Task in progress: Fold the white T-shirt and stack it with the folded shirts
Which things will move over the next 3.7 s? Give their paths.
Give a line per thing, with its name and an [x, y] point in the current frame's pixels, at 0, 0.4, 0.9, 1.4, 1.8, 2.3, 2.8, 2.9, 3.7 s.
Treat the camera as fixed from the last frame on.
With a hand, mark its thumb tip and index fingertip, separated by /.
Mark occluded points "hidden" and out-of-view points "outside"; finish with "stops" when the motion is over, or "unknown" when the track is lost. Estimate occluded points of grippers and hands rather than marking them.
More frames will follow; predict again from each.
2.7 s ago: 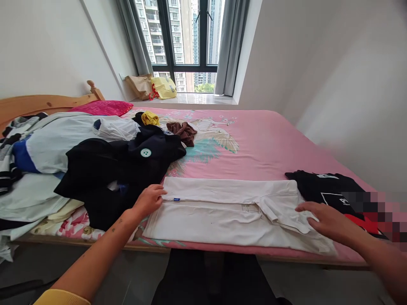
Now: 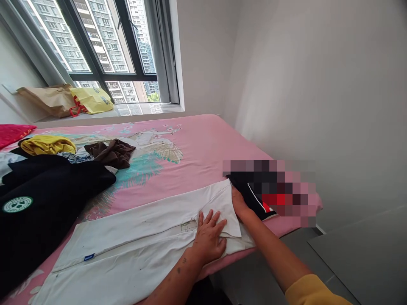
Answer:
white T-shirt with black lettering: [153, 247] [158, 241] [157, 239] [155, 239] [152, 242] [152, 244] [179, 243] [176, 246] [160, 257]
left hand: [221, 237]/[227, 220] [200, 199]/[205, 193] [204, 201]/[206, 190] [207, 203]/[206, 190] [208, 203]/[205, 190] [207, 204]/[205, 191] [97, 269]/[99, 246] [52, 288]/[55, 266] outside/[56, 283]

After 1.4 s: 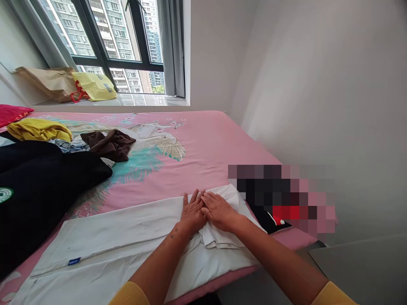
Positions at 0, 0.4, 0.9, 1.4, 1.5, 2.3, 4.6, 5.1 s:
white T-shirt with black lettering: [149, 246] [147, 248] [146, 252] [177, 252] [173, 255] [154, 270] [170, 267] [166, 271]
left hand: [210, 208]/[209, 193] [211, 208]/[208, 193] [210, 209]/[208, 194] [81, 278]/[86, 249] [28, 298]/[34, 270] outside/[33, 291] [112, 262]/[123, 235] [113, 270]/[122, 240]
right hand: [208, 202]/[207, 193] [216, 201]/[219, 189] [210, 224]/[217, 205] [218, 236]/[227, 214] [216, 234]/[226, 214] [50, 282]/[63, 260] unknown

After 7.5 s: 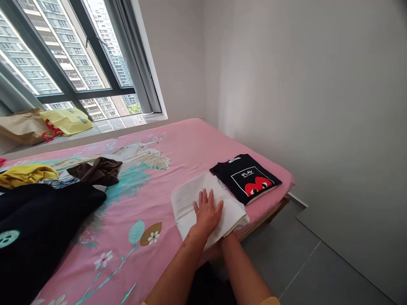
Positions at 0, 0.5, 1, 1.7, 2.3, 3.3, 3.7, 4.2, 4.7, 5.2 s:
white T-shirt with black lettering: [207, 208] [212, 208] [212, 209] [213, 209] [211, 210] [210, 213] [205, 220] [176, 248] stops
left hand: [219, 201]/[210, 190] [226, 204]/[218, 191] [229, 210]/[220, 193] [225, 233]/[229, 218] [231, 242]/[234, 222] [230, 236]/[228, 214] [208, 211]/[212, 209] [135, 249]/[148, 247] [138, 278]/[142, 271] [139, 254]/[137, 264]

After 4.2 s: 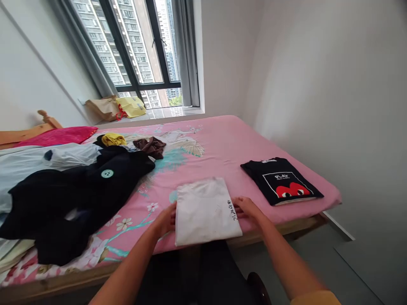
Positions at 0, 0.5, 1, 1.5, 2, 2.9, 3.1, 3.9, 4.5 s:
left hand: [179, 200]/[185, 204] [177, 221]/[178, 219] [178, 206]/[176, 213] [176, 192]/[177, 196] [177, 190]/[174, 194] [175, 186]/[177, 188] [174, 187]/[177, 189] [179, 188]/[178, 186] [185, 212]/[178, 200]
right hand: [233, 195]/[232, 198] [228, 205]/[231, 207] [227, 193]/[227, 201] [224, 184]/[224, 191] [222, 177]/[223, 182] [226, 178]/[222, 183] [226, 179]/[224, 184] [222, 179]/[222, 177] [232, 185]/[232, 189]

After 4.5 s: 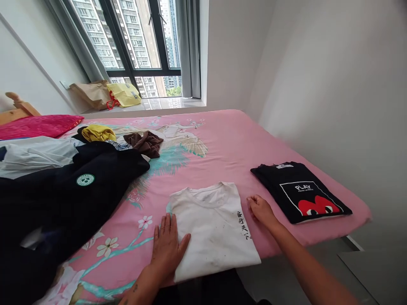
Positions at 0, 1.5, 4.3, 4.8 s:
black PLAY T-shirt with red heart: [301, 191] [301, 191] [115, 255] [113, 251]
left hand: [186, 232]/[177, 214] [178, 199]/[174, 203] [91, 245]/[112, 250] outside/[138, 288]
right hand: [246, 198]/[245, 202] [182, 285]/[173, 260] [262, 268]/[258, 251] [244, 242]/[247, 243]

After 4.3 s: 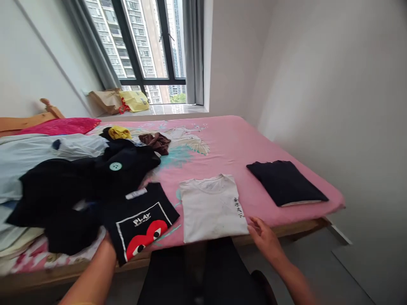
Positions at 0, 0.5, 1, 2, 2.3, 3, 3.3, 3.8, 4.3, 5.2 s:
white T-shirt with black lettering: [212, 208] [212, 208] [214, 207] [211, 204] [213, 207] [213, 209] [213, 209] [212, 207] [214, 207] [286, 166]
left hand: [129, 206]/[141, 213] [160, 247]/[160, 240] [190, 220]/[188, 225] [236, 192]/[237, 184] [189, 189]/[188, 182] [184, 183]/[182, 184] [181, 183]/[183, 182] [189, 196]/[180, 188] [192, 197]/[192, 199] [274, 165]/[268, 160]
right hand: [250, 226]/[249, 218] [239, 214]/[242, 218] [236, 204]/[234, 206] [240, 218]/[239, 222] [249, 198]/[247, 197] [230, 177]/[232, 177] [234, 173]/[233, 174] [240, 183]/[240, 187] [231, 195]/[229, 195] [306, 157]/[303, 156]

